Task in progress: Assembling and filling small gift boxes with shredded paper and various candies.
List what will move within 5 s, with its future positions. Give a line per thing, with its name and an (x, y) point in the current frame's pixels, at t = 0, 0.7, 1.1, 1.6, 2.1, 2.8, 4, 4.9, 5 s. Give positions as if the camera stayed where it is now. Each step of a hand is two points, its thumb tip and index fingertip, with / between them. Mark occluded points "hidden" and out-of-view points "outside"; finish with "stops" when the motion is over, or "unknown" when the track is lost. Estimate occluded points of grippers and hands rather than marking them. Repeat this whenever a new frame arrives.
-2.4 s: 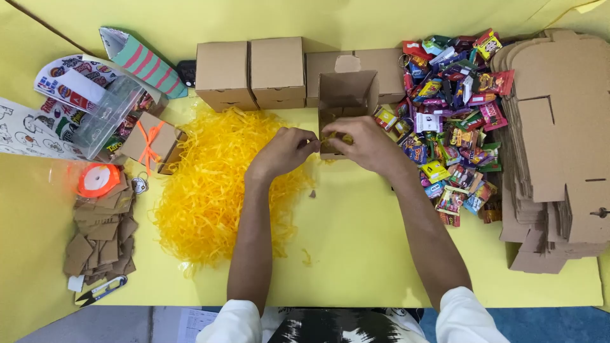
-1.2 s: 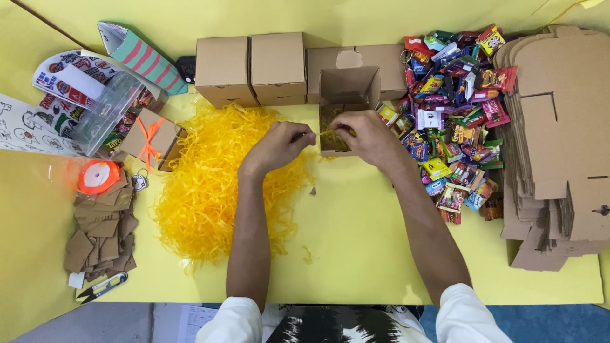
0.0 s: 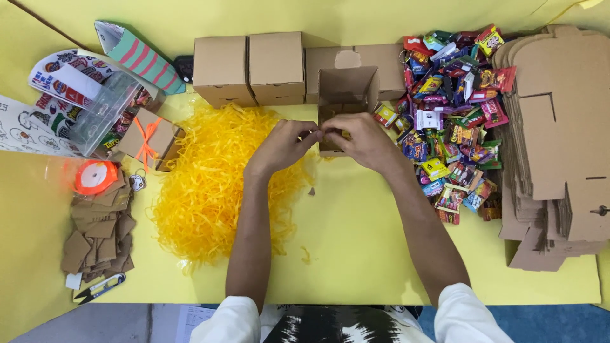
small bunch of yellow paper shreds: (319, 131) (319, 134) (329, 132) (327, 133) (320, 136) (319, 134) (332, 128) stops
right hand: (328, 137)/(319, 132) (327, 138)/(318, 135) (331, 128)/(322, 124) (335, 133)/(328, 131) (325, 140)/(319, 137) (323, 141)/(316, 135) (340, 114)/(330, 113) (346, 106)/(337, 105) (347, 116)/(340, 120)

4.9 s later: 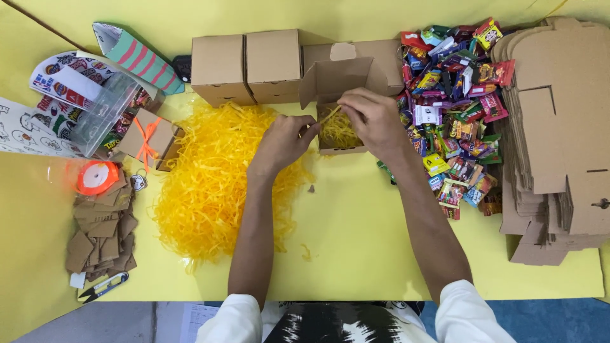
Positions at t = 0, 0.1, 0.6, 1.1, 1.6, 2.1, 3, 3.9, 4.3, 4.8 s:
small bunch of yellow paper shreds: (329, 116) (328, 121) (322, 128) (330, 124) (321, 128) (320, 127) (317, 129) (314, 127) (334, 120) (316, 123)
left hand: (315, 131)/(317, 134) (314, 132)/(316, 134) (317, 134)/(321, 136) (306, 135)/(307, 139) (314, 133)/(316, 136) (313, 131)/(313, 136) (311, 134)/(314, 138) (310, 130)/(312, 134) (303, 131)/(306, 135) (311, 129)/(313, 132)
right hand: (343, 102)/(335, 102) (345, 113)/(338, 117) (332, 127)/(321, 121) (341, 121)/(332, 120) (325, 130)/(319, 130) (328, 126)/(316, 117) (325, 132)/(314, 123) (320, 131)/(311, 128) (346, 116)/(338, 113) (324, 127)/(314, 124)

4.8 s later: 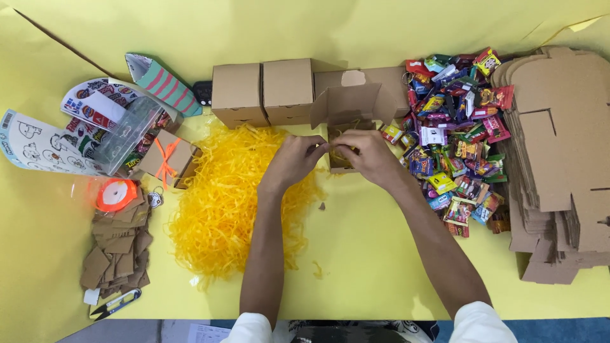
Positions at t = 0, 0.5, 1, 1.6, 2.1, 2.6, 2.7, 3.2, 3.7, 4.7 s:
small bunch of yellow paper shreds: (330, 144) (333, 142) (330, 144) (332, 142) (334, 141) (332, 148) (333, 146) (335, 142) (330, 150) (357, 151)
left hand: (325, 150)/(326, 152) (327, 148)/(329, 152) (323, 148)/(320, 148) (318, 152)/(321, 153) (319, 151)/(321, 152) (328, 151)/(328, 152) (330, 150)/(331, 151) (315, 149)/(318, 151) (323, 153)/(328, 153) (341, 162)/(331, 139)
right hand: (337, 148)/(328, 145) (342, 143)/(333, 142) (334, 142)/(330, 130) (344, 135)/(336, 129) (347, 135)/(342, 137) (342, 144)/(330, 135) (336, 147)/(325, 141) (355, 134)/(350, 132) (333, 150)/(328, 152) (372, 134)/(364, 137)

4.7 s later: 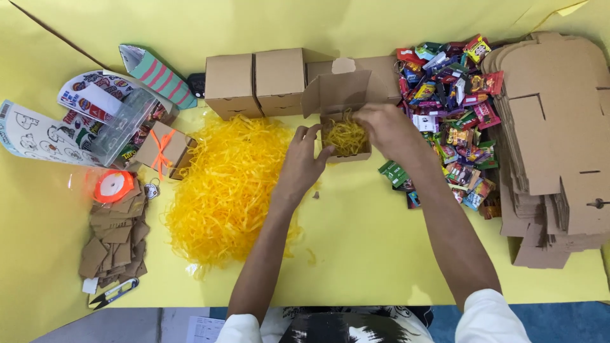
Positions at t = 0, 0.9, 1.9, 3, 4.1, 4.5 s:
small bunch of yellow paper shreds: (346, 136) (344, 136) (344, 136) (269, 120) (256, 143) (299, 132)
left hand: (331, 148)/(321, 126) (328, 146)/(328, 143) (336, 132)/(331, 136) (264, 114)/(269, 113) (251, 137)/(255, 133) (296, 138)/(302, 138)
right hand: (361, 120)/(353, 123) (352, 115)/(346, 113) (360, 117)/(347, 117) (327, 127)/(320, 125) (293, 138)/(285, 134) (309, 128)/(301, 126)

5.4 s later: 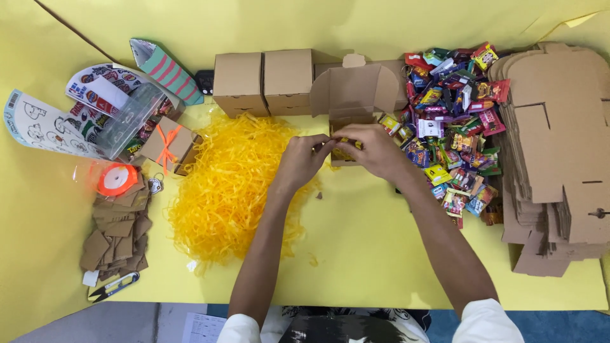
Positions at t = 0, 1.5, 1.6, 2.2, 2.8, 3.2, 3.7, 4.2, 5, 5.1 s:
left hand: (333, 147)/(335, 147) (321, 146)/(324, 148) (323, 145)/(325, 147) (320, 146)/(322, 149) (326, 146)/(328, 149) (318, 146)/(320, 151) (319, 146)/(321, 148) (327, 144)/(328, 148) (316, 147)/(317, 151) (320, 146)/(321, 150)
right hand: (337, 141)/(326, 135) (358, 125)/(348, 120) (353, 129)/(343, 122) (352, 137)/(345, 135) (336, 142)/(329, 141) (352, 132)/(344, 126) (349, 138)/(342, 136) (335, 144)/(328, 138) (354, 127)/(344, 123) (342, 140)/(331, 134)

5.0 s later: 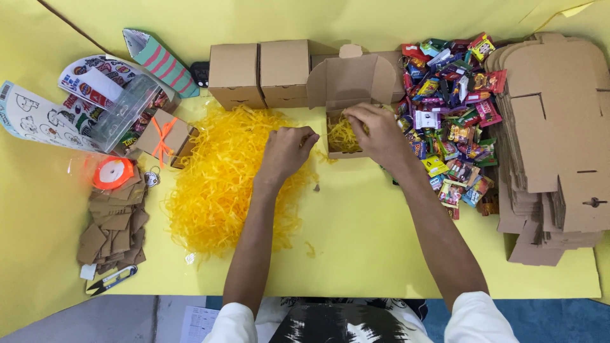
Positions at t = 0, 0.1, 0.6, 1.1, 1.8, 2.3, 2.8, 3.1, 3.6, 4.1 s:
small bunch of yellow paper shreds: (332, 127) (323, 135) (332, 131) (325, 131) (323, 135) (333, 130) (330, 132) (332, 129) (319, 135) (320, 131)
left hand: (313, 138)/(313, 143) (317, 138)/(318, 142) (307, 137)/(308, 140) (323, 135)/(323, 139) (318, 138)/(317, 141) (318, 137)/(318, 140) (328, 136)/(327, 140) (315, 136)/(316, 138) (314, 138)/(314, 141) (301, 137)/(302, 139)
right hand: (350, 118)/(341, 115) (339, 131)/(328, 125) (351, 127)/(347, 125) (328, 134)/(318, 126) (339, 132)/(325, 122) (345, 128)/(338, 127) (337, 134)/(328, 130) (343, 128)/(340, 126) (340, 127)/(330, 120) (343, 124)/(337, 120)

